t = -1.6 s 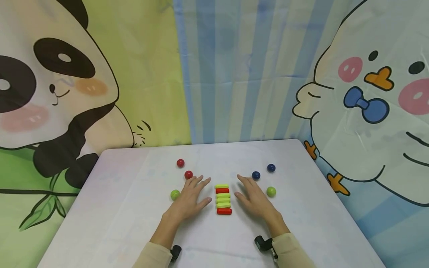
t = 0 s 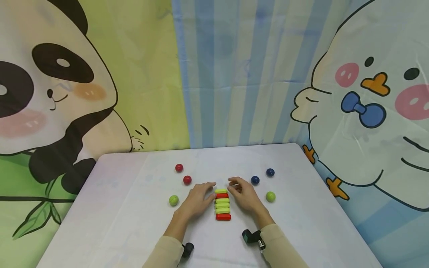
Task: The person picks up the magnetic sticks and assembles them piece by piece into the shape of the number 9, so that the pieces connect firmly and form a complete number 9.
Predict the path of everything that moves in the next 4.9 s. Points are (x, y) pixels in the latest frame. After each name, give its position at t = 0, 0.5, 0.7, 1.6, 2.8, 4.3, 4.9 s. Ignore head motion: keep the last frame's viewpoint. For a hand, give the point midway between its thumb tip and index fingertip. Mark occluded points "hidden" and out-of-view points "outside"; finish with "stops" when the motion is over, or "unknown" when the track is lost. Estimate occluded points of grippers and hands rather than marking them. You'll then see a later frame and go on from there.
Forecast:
yellow-green magnetic stick: (221, 191) (221, 191) (221, 190) (219, 186) stops
right hand: (227, 185) (222, 188) (221, 188) (222, 185) (222, 182) (247, 178) (246, 182)

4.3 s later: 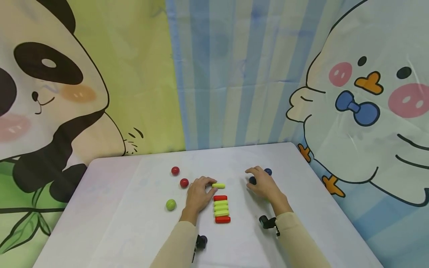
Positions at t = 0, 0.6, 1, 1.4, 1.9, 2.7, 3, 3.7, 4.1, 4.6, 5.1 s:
dark blue magnetic ball: (253, 180) (247, 181) (238, 182) (234, 182) (230, 182) stops
left hand: (215, 186) (215, 186) (215, 186) (215, 186) (215, 185) (214, 185) (211, 182) (195, 175) (185, 179) (183, 181) (183, 184)
right hand: (245, 178) (244, 183) (235, 183) (231, 182) (226, 183) stops

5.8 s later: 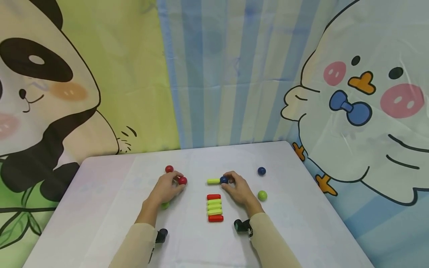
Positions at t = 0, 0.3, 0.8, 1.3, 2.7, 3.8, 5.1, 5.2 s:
red magnetic ball: (182, 181) (188, 180) (196, 180) (200, 181) (202, 181) stops
left hand: (182, 183) (187, 183) (194, 182) (198, 183) (200, 182) (200, 180) (212, 192) (213, 193)

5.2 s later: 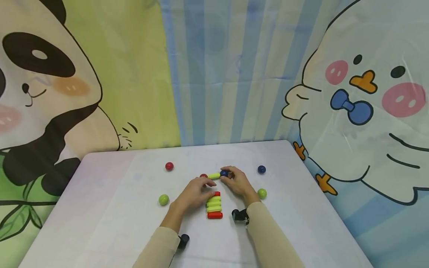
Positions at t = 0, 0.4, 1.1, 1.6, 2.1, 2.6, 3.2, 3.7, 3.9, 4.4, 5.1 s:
red magnetic stick: (216, 194) (216, 194) (216, 194) (217, 193) (214, 190) (210, 188) (203, 184) stops
left hand: (213, 191) (216, 195) (215, 194) (217, 194) (215, 190) (212, 189) (203, 183) (201, 183) stops

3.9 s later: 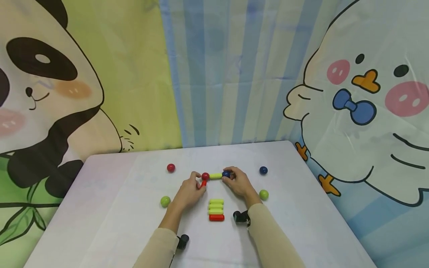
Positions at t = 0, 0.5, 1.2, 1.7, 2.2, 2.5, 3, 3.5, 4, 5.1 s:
left hand: (201, 182) (202, 182) (203, 181) (202, 181) (199, 179) (194, 174) (179, 165) (174, 164) (171, 164) (171, 169)
right hand: (221, 174) (221, 174) (221, 174) (222, 175) (221, 175) (221, 175) (221, 175) (221, 176) (221, 172) (205, 186)

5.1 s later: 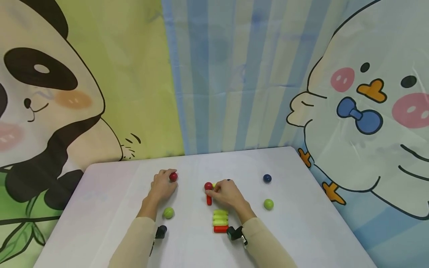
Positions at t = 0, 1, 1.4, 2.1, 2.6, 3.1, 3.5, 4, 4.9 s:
red magnetic ball: (173, 176) (185, 186) (192, 195) (199, 203) (206, 204) (209, 205) stops
left hand: (173, 177) (185, 187) (192, 197) (199, 205) (204, 206) (206, 203) (207, 204) stops

